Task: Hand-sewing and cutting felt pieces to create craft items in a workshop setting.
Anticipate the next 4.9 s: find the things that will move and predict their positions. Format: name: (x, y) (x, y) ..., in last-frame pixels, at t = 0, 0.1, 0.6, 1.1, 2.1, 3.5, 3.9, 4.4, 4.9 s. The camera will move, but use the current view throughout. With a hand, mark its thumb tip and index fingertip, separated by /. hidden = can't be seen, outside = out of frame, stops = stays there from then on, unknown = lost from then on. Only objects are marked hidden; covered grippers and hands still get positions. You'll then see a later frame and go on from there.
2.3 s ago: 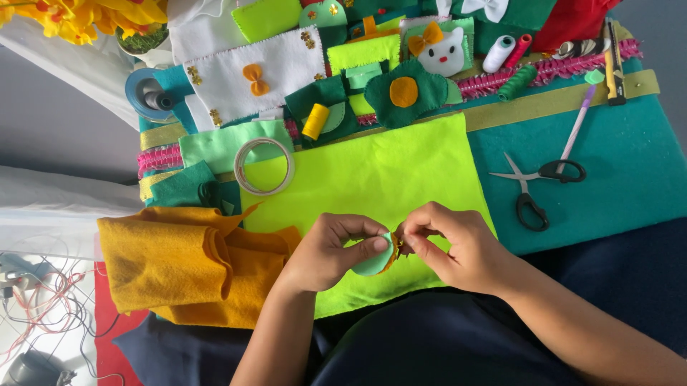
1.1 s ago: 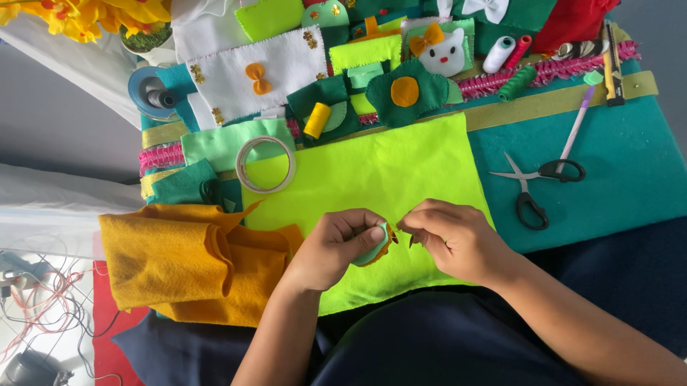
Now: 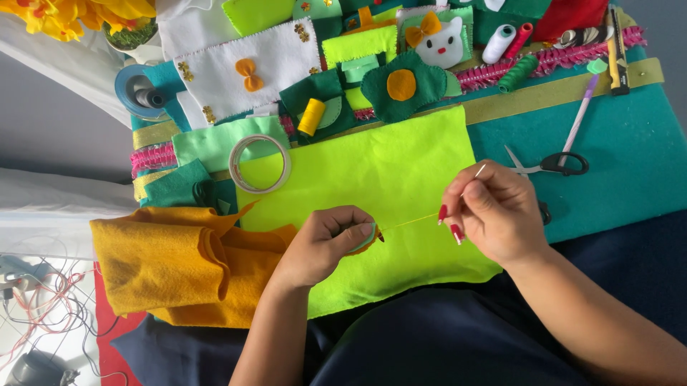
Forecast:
mint and orange felt piece: (365, 241) (362, 243) (371, 253) (382, 254) (384, 257) (383, 258) (382, 256) (372, 257) (367, 254)
needle with yellow thread: (476, 177) (500, 163) (537, 159) (571, 141) (405, 241) (395, 231) (467, 191) (413, 222) (413, 240)
left hand: (370, 227)/(377, 235) (368, 229)/(375, 238) (380, 242)/(379, 252) (395, 243)/(394, 253) (398, 247)/(402, 248) (397, 242)/(402, 245) (394, 243)/(397, 248) (384, 240)/(384, 255) (383, 238)/(383, 250)
right hand: (470, 187)/(451, 197) (494, 172)/(474, 179) (525, 171)/(509, 174) (563, 157)/(547, 166) (417, 233)/(410, 243) (402, 231)/(391, 238) (468, 196)/(462, 199) (426, 212)/(410, 224) (423, 241)/(419, 236)

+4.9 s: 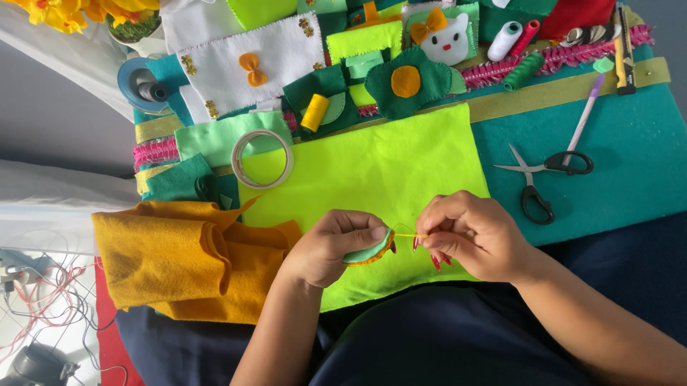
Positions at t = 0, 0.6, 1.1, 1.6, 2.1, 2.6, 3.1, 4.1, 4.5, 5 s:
mint and orange felt piece: (370, 250) (369, 248) (372, 252) (377, 251) (379, 249) (381, 253) (385, 265) (383, 262) stops
needle with yellow thread: (418, 236) (486, 180) (566, 150) (451, 199) (405, 234) (402, 239) (410, 232) (427, 217) (411, 238) (428, 219)
left hand: (387, 233)/(386, 246) (382, 233)/(382, 246) (384, 239)/(385, 248) (388, 238)/(393, 243) (392, 243)/(397, 240) (396, 246)/(401, 243) (400, 257)/(404, 256) (397, 249)/(400, 254) stops
right hand: (427, 237)/(424, 231) (477, 190)/(456, 204) (548, 159)/(536, 170) (471, 198)/(459, 195) (415, 223)/(408, 233) (413, 225)/(403, 237) (404, 240)/(399, 247) (440, 207)/(429, 220) (419, 225)/(417, 236) (449, 214)/(436, 223)

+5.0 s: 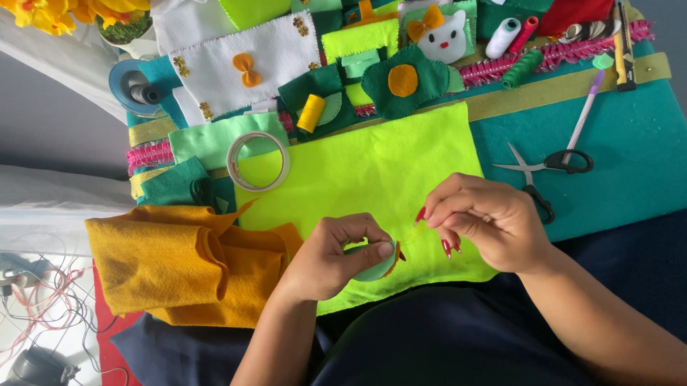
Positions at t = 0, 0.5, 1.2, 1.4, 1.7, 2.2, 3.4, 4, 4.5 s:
needle with yellow thread: (426, 222) (471, 208) (402, 240) (402, 245) (402, 249) (401, 254) (400, 256) hidden hidden
right hand: (447, 216)/(434, 226) (490, 206)/(479, 203) (411, 236)/(414, 252) (409, 240)/(413, 257) (408, 242)/(413, 257) (406, 245)/(411, 262) (402, 248)/(405, 259) (405, 253)/(393, 247) (456, 214)/(452, 219)

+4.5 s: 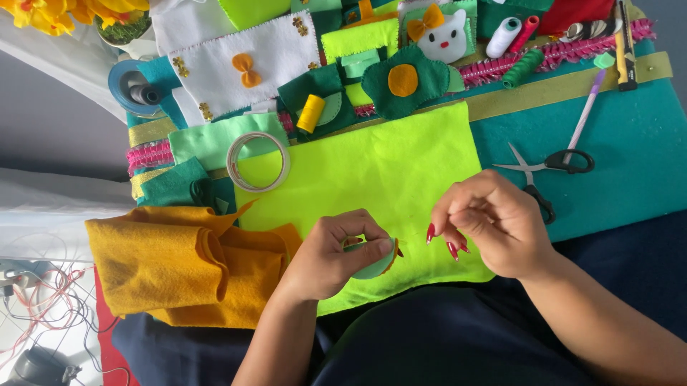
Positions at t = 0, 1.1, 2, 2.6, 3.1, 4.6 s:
mint and orange felt piece: (376, 262) (369, 257) (400, 284) (385, 259) (396, 299) (402, 325)
black-handled scissors: (537, 172) (537, 172) (538, 175) (539, 176) (542, 180) (466, 304)
left hand: (391, 246)/(393, 253) (382, 242)/(386, 250) (409, 272)/(409, 272) (387, 248)/(399, 213) (405, 298)/(408, 237) (412, 327)/(436, 260)
right hand: (457, 214)/(453, 220) (414, 248)/(409, 239) (540, 141)/(526, 146) (542, 201)/(569, 153) (550, 206)/(560, 182) (467, 314)/(459, 319)

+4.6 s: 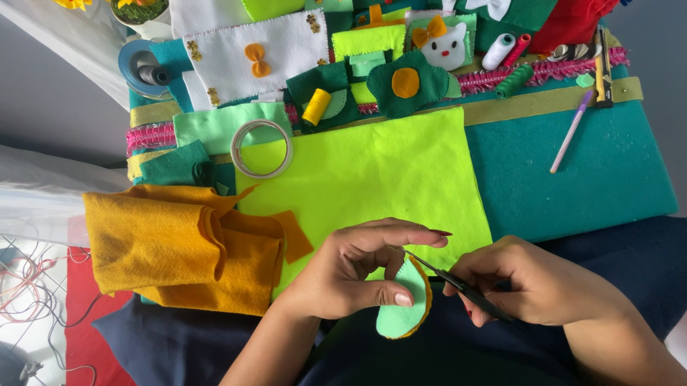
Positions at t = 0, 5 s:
mint and orange felt piece: (405, 300) (386, 219)
black-handled scissors: (462, 286) (462, 200)
left hand: (414, 301)/(437, 242) (383, 223)/(383, 182)
right hand: (460, 300)/(452, 305) outside/(630, 50)

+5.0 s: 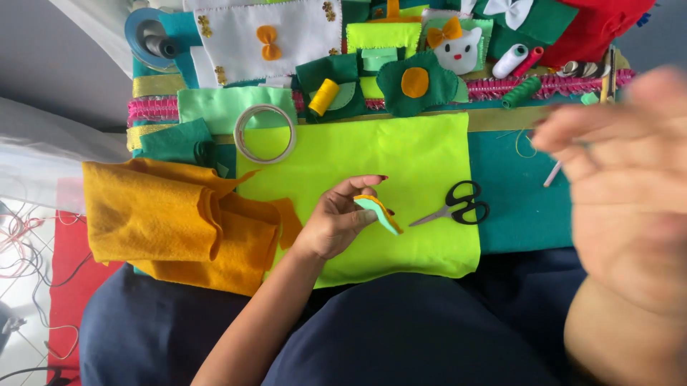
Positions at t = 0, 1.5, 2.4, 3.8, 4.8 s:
mint and orange felt piece: (379, 213) (399, 213) (395, 199) (398, 202) (397, 192)
left hand: (376, 217)/(380, 176) (364, 194)/(375, 201) (385, 204)/(385, 187) (374, 197)/(378, 180) (374, 204)/(383, 199)
right hand: (675, 227)/(641, 79) (417, 210)/(418, 226) (424, 202)/(426, 203) (416, 190)/(417, 191) (396, 207)/(400, 196)

